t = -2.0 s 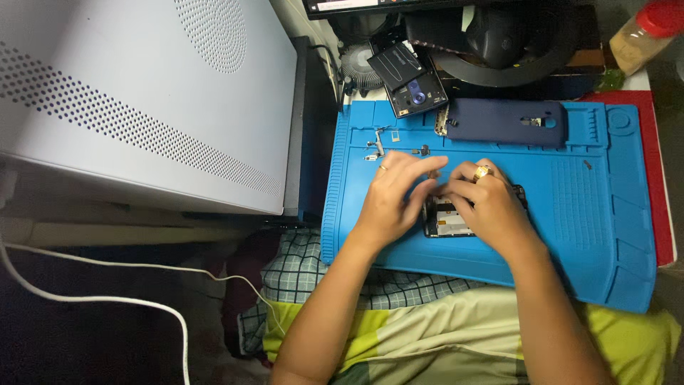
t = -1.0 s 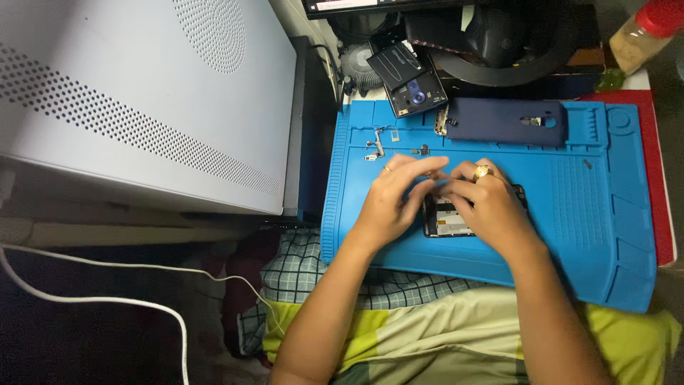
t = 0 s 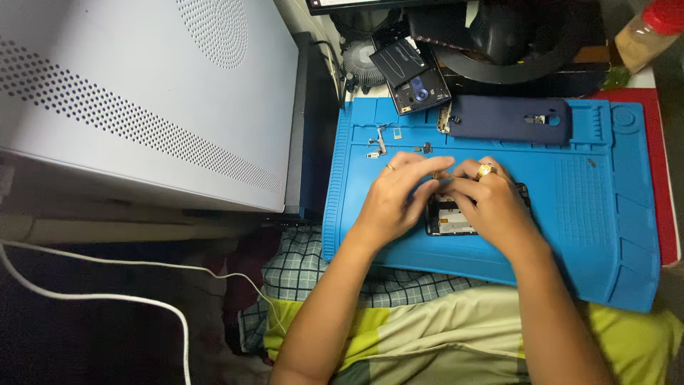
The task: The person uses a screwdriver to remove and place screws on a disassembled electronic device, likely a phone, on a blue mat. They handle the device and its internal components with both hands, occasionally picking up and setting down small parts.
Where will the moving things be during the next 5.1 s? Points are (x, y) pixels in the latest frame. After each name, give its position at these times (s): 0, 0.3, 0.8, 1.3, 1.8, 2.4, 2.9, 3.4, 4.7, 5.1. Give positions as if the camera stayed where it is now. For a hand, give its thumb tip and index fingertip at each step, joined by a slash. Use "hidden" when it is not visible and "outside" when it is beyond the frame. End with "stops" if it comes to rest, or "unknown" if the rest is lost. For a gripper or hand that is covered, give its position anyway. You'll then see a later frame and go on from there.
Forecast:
gold precision screwdriver: (438, 175) (437, 175) (421, 176) (370, 146) (377, 147) (407, 163) (406, 162) (408, 161) (414, 160) (422, 163)
left hand: (438, 179)/(452, 158) (438, 179)/(451, 159) (432, 176)/(435, 151) (372, 147)/(352, 119) (381, 150)/(365, 121) (407, 163)/(388, 130) (405, 163)/(384, 130) (407, 163)/(387, 130) (424, 166)/(409, 137) (430, 170)/(422, 141)
right hand: (452, 184)/(447, 194) (453, 182)/(448, 193) (449, 184)/(443, 192) (453, 176)/(451, 179) (451, 172)/(446, 176) (427, 186)/(435, 187) (432, 180)/(439, 188) (429, 184)/(438, 189) (452, 178)/(448, 180) (451, 178)/(448, 180)

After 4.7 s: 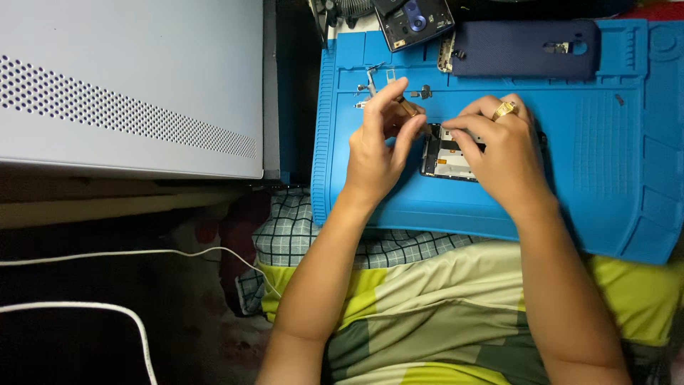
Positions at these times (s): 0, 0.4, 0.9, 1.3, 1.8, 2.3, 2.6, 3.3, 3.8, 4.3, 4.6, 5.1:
disassembled phone body: (483, 155) (483, 155) (487, 153) (483, 157) (483, 155) (479, 152) (479, 151) (474, 130) (464, 144) (475, 151) (465, 120) (479, 140)
left hand: (420, 115)/(402, 79) (428, 119)/(417, 83) (445, 122)/(457, 98) (439, 122)/(458, 101) (444, 124)/(461, 97) (440, 121)/(449, 92) (431, 137)/(441, 106) (428, 89)/(441, 76) (431, 82)/(454, 47) (426, 93)/(449, 69) (436, 64)/(439, 23) (460, 88)/(463, 62)
right hand: (454, 126)/(449, 129) (453, 126)/(449, 129) (456, 120)/(452, 128) (458, 128)/(452, 131) (457, 126)/(454, 132) (454, 127)/(449, 124) (455, 129)/(445, 126) (445, 117)/(449, 110) (466, 110)/(449, 104) (453, 112)/(463, 116) (450, 125)/(454, 98) (458, 121)/(453, 114)

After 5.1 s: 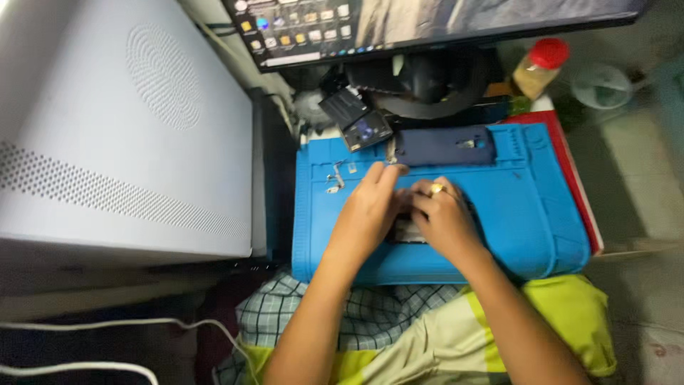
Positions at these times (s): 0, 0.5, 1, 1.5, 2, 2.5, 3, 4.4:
gold precision screwdriver: hidden hidden (335, 182) (333, 183) (369, 191) (376, 194) (379, 195) (362, 199)
left hand: (408, 190)/(407, 173) (408, 211)/(407, 202) (346, 180)/(339, 160) (340, 179)/(336, 166) (368, 179)/(363, 164) (371, 183)/(367, 163) (374, 184)/(372, 164) (364, 189)/(362, 191)
right hand: (414, 209)/(409, 205) (417, 208)/(414, 208) (407, 205)/(398, 206) (409, 205)/(399, 208) (399, 209)/(404, 200) (405, 202)/(405, 207) (407, 203)/(409, 208) (410, 236)/(407, 202)

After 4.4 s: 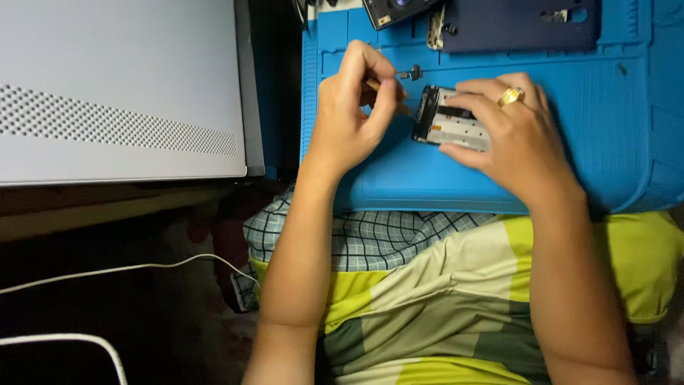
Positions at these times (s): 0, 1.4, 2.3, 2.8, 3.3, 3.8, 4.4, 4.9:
disassembled phone body: (479, 124) (483, 124) (487, 123) (484, 123) (482, 123) (479, 121) (481, 128) (490, 53)
gold precision screwdriver: (387, 96) hidden hidden hidden hidden hidden hidden (380, 79)
left hand: (391, 79)/(387, 82) (436, 111)/(447, 87) (435, 106)/(434, 100) (436, 105)/(433, 105) (434, 115)/(427, 111) (406, 96)/(426, 41) (436, 113)/(436, 93) (403, 76)/(412, 70)
right hand: (446, 148)/(449, 101) (443, 139)/(445, 97) (441, 145)/(445, 99) (440, 142)/(448, 101) (440, 143)/(446, 105) (473, 148)/(484, 91) (470, 158)/(463, 94) (497, 99)/(544, 42)

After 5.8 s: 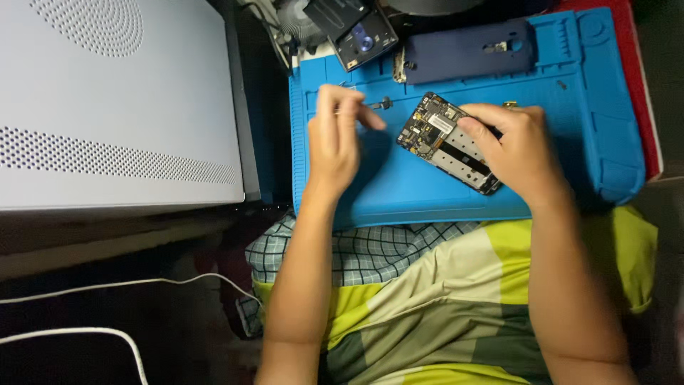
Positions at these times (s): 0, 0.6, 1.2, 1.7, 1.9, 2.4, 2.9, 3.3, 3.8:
disassembled phone body: (456, 143) (455, 165) (449, 163) (448, 163) (448, 162) (454, 158) (452, 158) (451, 157) (445, 160)
gold precision screwdriver: (353, 110) (349, 114) (348, 97) (347, 95) (327, 92) (344, 97) (371, 101) (381, 101) (397, 110)
left hand: (344, 99)/(360, 101) (368, 121)/(364, 124) (367, 105)/(340, 64) (361, 100)/(334, 58) (336, 91)/(304, 53) (357, 96)/(333, 64) (383, 105)/(368, 74) (393, 109)/(382, 72) (408, 115)/(410, 75)
right hand: (466, 116)/(459, 110) (446, 147)/(443, 133) (439, 140)/(435, 130) (439, 141)/(437, 130) (442, 135)/(444, 130) (445, 130)/(446, 125) (441, 129)/(442, 127) (440, 129)/(444, 128) (433, 135)/(435, 127)

